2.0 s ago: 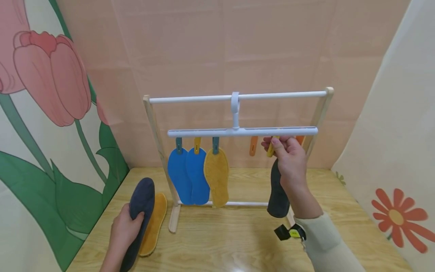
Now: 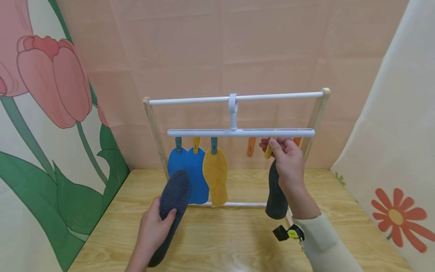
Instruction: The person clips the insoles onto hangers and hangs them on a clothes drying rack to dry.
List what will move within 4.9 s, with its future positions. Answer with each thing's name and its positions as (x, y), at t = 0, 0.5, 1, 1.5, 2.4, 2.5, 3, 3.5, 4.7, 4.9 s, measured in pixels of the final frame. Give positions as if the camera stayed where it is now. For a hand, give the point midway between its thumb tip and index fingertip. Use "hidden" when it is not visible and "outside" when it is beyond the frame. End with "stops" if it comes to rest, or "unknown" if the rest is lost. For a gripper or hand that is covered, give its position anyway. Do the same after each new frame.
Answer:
dark navy insole: (171, 214) (180, 212) (191, 209) (200, 208) (216, 206) (218, 206) (226, 204) (232, 204) (244, 200) (246, 200)
left hand: (183, 203) (193, 201) (203, 198) (212, 197) (229, 197) (230, 196) (238, 195) (245, 194) (257, 190) (259, 190)

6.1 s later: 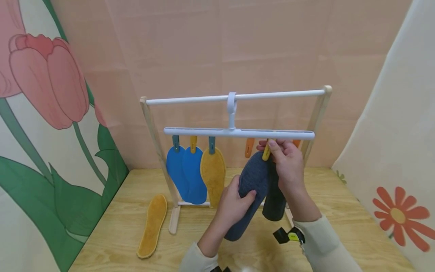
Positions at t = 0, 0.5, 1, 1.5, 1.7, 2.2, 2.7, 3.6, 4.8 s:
dark navy insole: (251, 194) (254, 193) (258, 181) (260, 181) (260, 181) (265, 177) (260, 185) stops
white clip hanger: (239, 133) (241, 133) (241, 131) (243, 131) (243, 130) (245, 130) (246, 130) (249, 130) (241, 131)
left hand: (264, 184) (265, 185) (252, 191) (215, 198) (200, 202) (170, 210) (163, 215) stops
right hand: (280, 138) (281, 138) (281, 138) (285, 140) (285, 141) (290, 145) (284, 149) (260, 139) (256, 137)

